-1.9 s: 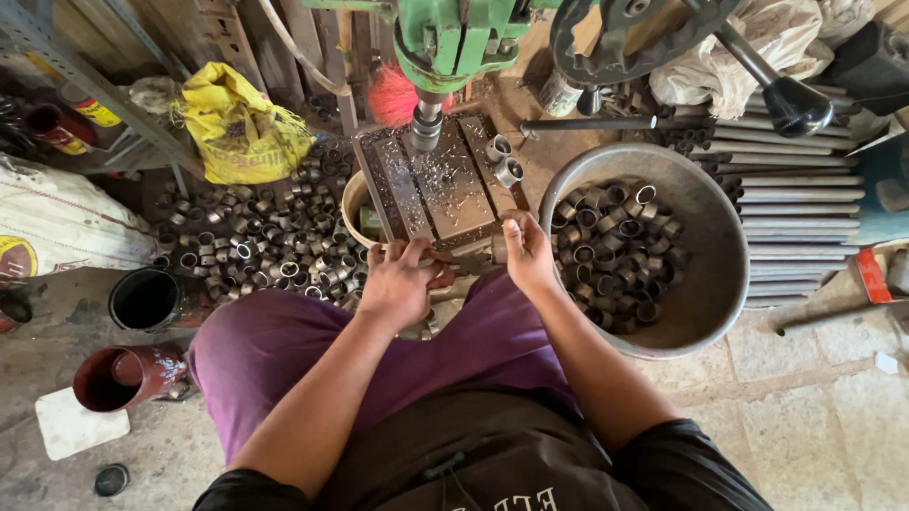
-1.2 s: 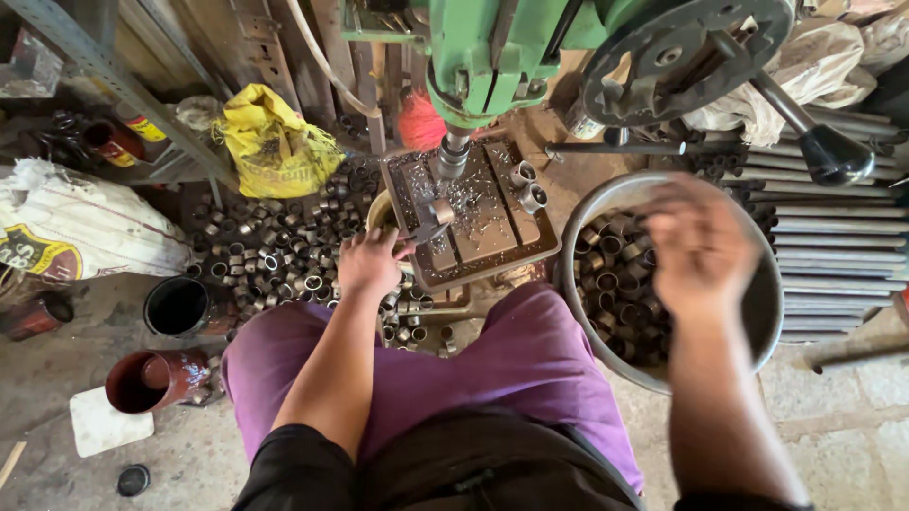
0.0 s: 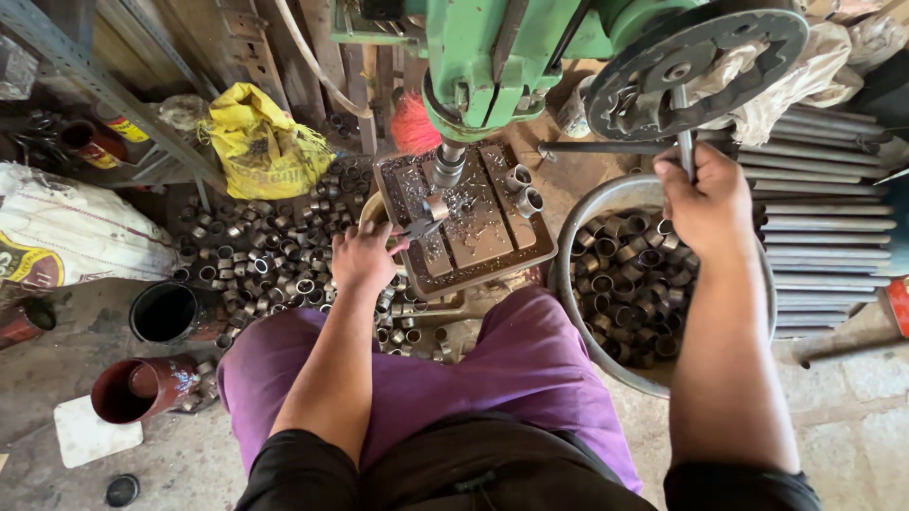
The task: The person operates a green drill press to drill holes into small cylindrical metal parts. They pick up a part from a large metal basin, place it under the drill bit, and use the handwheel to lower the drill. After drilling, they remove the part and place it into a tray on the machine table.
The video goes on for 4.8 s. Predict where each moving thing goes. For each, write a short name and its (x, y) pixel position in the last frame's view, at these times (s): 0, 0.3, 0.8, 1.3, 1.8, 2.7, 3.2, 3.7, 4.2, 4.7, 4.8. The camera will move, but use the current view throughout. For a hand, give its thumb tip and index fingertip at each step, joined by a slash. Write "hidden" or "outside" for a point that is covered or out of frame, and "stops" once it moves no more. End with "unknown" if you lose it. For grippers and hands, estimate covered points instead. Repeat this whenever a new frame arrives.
black drill press handwheel with feed levers: (687, 71) (685, 71) (684, 72) (690, 72) (694, 72) (712, 84) (698, 83) (681, 71) (678, 80) (692, 85) (695, 86)
left hand: (406, 241)/(389, 233) (407, 243)/(388, 231) (408, 244)/(387, 233) (410, 245)/(390, 232) (411, 244)/(392, 233) (414, 245)/(394, 232) (410, 243)/(389, 233) (408, 243)/(389, 234) (406, 247)/(387, 233) (407, 252)/(386, 239) (399, 258)/(380, 236)
right hand: (664, 165)/(661, 166) (663, 159)/(664, 175) (656, 154)/(661, 183) (657, 154)/(657, 177) (658, 155)/(655, 173) (698, 29)/(669, 34) (721, 74)/(710, 62) (692, 170)/(686, 147) (662, 172)/(662, 152) (740, 206)/(908, 204) (753, 227)/outside

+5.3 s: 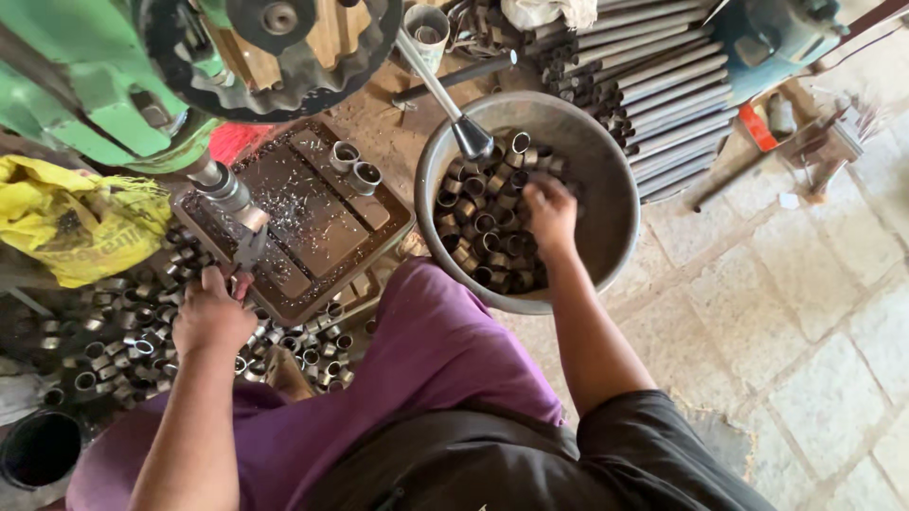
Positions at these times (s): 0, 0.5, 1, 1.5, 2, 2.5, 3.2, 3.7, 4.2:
red-handled pliers: (246, 255) (269, 265) (191, 318) (207, 308) (329, 281) (324, 281) (264, 254) stops
black drill press handwheel with feed levers: (277, 20) (277, 20) (277, 20) (277, 20) (277, 20) (277, 20) (344, 7) outside (367, 8)
short steel pipe sleeve: (253, 219) (272, 231) (211, 283) hidden hidden hidden hidden hidden hidden
short steel pipe sleeve: hidden hidden (500, 238) (456, 206) (380, 245) (358, 248) (274, 219) stops
left hand: (241, 305)/(214, 278) (261, 314)/(238, 293) (192, 346)/(171, 342) (205, 347)/(208, 320) (308, 306)/(306, 294) (297, 308)/(299, 300) (259, 269)/(238, 256) stops
right hand: (527, 187)/(532, 174) (490, 273)/(500, 263) (509, 221)/(500, 220) (478, 188)/(451, 189) (382, 231)/(383, 235) (365, 224)/(364, 230) (485, 54)/(495, 33) (445, 92)/(436, 85) (433, 90)/(440, 100)

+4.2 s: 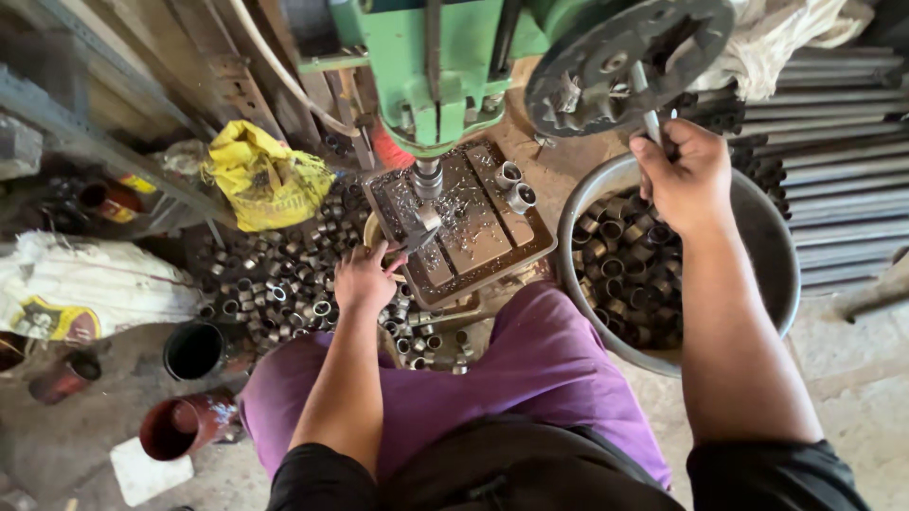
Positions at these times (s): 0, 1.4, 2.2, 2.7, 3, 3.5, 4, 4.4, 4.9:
red-handled pliers: (409, 246) (412, 243) (410, 246) (414, 244) (413, 244) (413, 246) (416, 245) (404, 243) (393, 259)
black drill press handwheel with feed levers: (623, 62) (622, 55) (637, 49) (658, 67) (655, 62) (639, 54) (639, 54) (622, 58) (622, 58)
short steel pipe sleeve: (429, 217) (429, 218) (429, 219) (432, 218) (431, 217) (430, 220) (434, 220) (426, 215) (411, 232)
left hand: (400, 259)/(385, 243) (404, 259)/(385, 244) (405, 259)/(390, 249) (408, 257)/(389, 249) (407, 256)/(389, 248) (405, 260)/(386, 249) (408, 261)/(390, 250) (391, 260)/(379, 248) (370, 299)/(365, 270)
right hand: (635, 141)/(637, 151) (622, 130)/(621, 134) (643, 74)/(632, 73) outside (691, 113)/(681, 123) (670, 149)/(699, 78) (649, 145)/(666, 111) (667, 194)/(812, 134) (622, 255)/(626, 246)

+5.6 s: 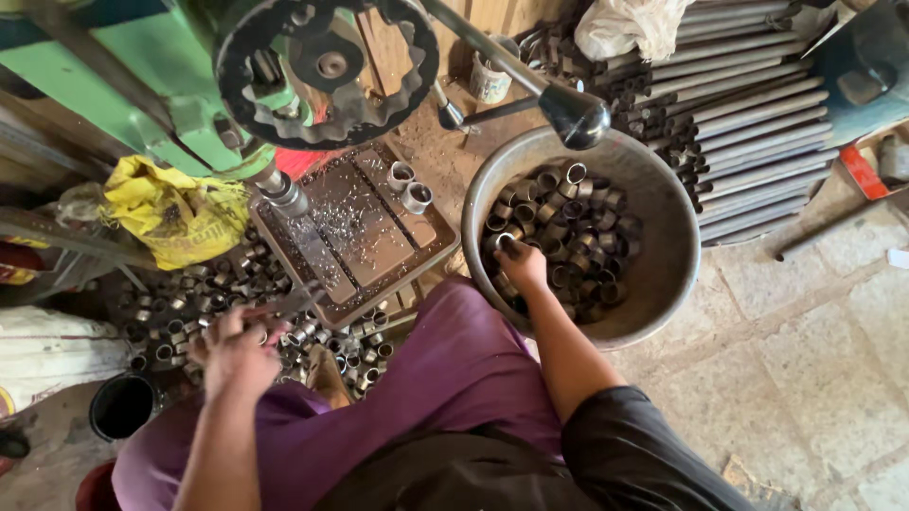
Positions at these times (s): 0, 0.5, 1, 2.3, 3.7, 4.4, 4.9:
red-handled pliers: (286, 307) (381, 296) (361, 300) (301, 264) stops
black drill press handwheel with feed levers: (330, 64) (330, 64) (330, 64) (394, 49) (424, 45) (433, 38) (438, 37)
short steel pipe sleeve: (507, 246) (438, 261) (398, 270) (315, 235) stops
left hand: (267, 354)/(270, 332) (350, 330)/(355, 311) (331, 336)/(348, 314) (293, 280)/(277, 267) (293, 286)/(278, 270) (297, 281)/(283, 271) (297, 278)/(285, 271)
right hand: (496, 253)/(506, 242) (452, 276)/(437, 239) (416, 288)/(399, 251) (462, 129)/(456, 105) (467, 127)/(467, 133) (464, 123)/(465, 127) (466, 120)/(466, 125)

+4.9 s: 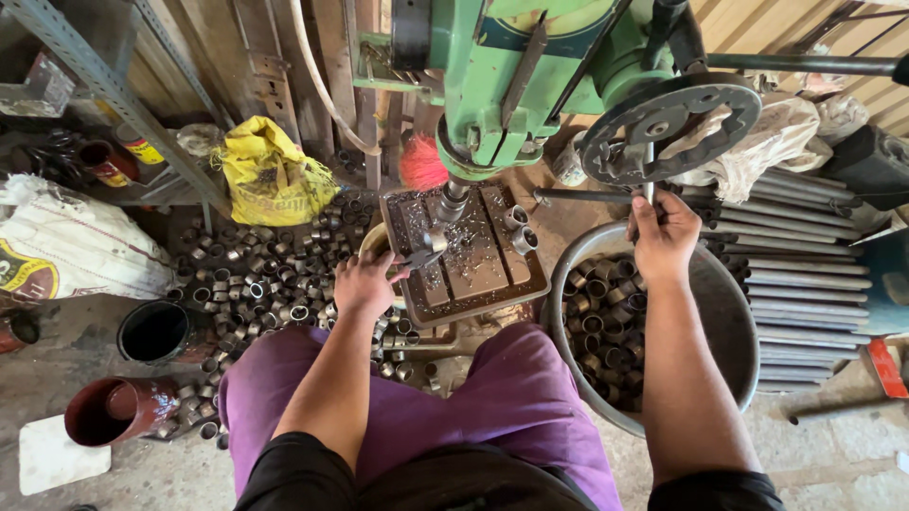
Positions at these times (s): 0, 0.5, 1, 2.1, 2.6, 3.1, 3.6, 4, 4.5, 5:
red-handled pliers: (415, 260) (415, 261) (416, 262) (410, 263) (411, 263) (410, 256) (330, 291) (328, 283) (382, 292) (412, 309)
black drill press handwheel with feed levers: (666, 129) (677, 130) (676, 139) (664, 139) (654, 133) (637, 131) stops
short steel pipe sleeve: (436, 241) (439, 242) (438, 244) (434, 244) (434, 244) (430, 238) (356, 273) hidden hidden hidden
left hand: (405, 271)/(393, 260) (406, 273)/(395, 262) (406, 275)/(394, 257) (402, 273)/(386, 258) (394, 274)/(386, 259) (381, 280)/(382, 248) (310, 320)/(305, 299) (306, 329)/(305, 308) (359, 318)/(360, 309) (382, 335)/(382, 330)
right hand: (637, 197)/(632, 201) (638, 186)/(617, 201) (715, 19)/outside (663, 212)/(660, 203) (706, 210)/(748, 180) (685, 244)/(777, 214) (590, 320)/(599, 315) (601, 322)/(612, 313) (593, 321)/(600, 317) (601, 328)/(603, 321)

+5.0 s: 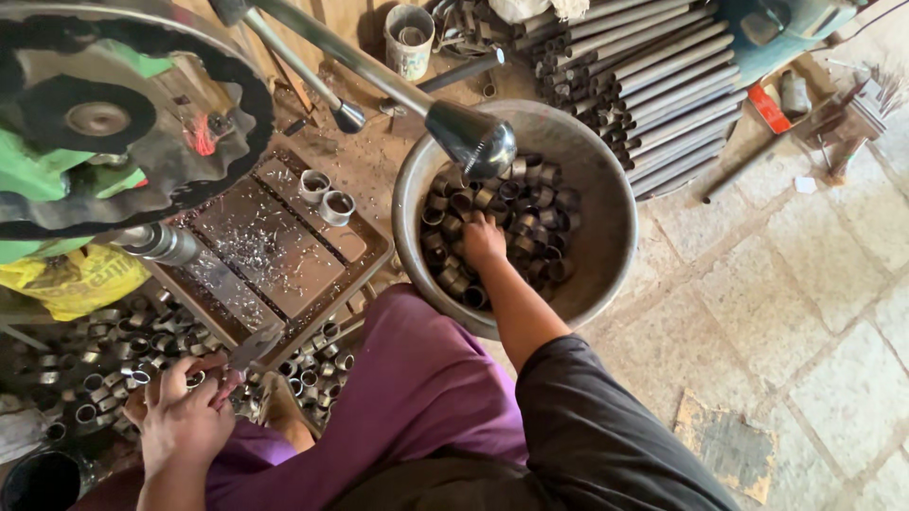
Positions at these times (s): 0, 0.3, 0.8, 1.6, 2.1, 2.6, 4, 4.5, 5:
red-handled pliers: (244, 355) (264, 348) (282, 380) (256, 356) (196, 322) stops
black drill press handwheel with feed levers: (102, 119) (102, 119) (102, 119) (102, 119) (101, 109) (231, 71) (246, 54) (241, 54) (238, 60)
short steel pipe sleeve: hidden (457, 226) (383, 258) (297, 315) (207, 285) stops
left hand: (224, 403)/(219, 399) (246, 388)/(242, 382) (262, 402)/(276, 388) (235, 395)/(235, 379) (189, 347)/(169, 333) (188, 340)/(166, 338) (183, 340)/(167, 331) (188, 339)/(168, 329) (191, 338)/(169, 322)
right hand: (466, 240)/(465, 232) (462, 226)/(466, 222) (411, 240)/(367, 222) (277, 302)/(272, 268) (324, 179)/(323, 135) (324, 165)/(313, 139) (323, 151)/(324, 137) (322, 148)/(325, 132) (315, 148)/(316, 128)

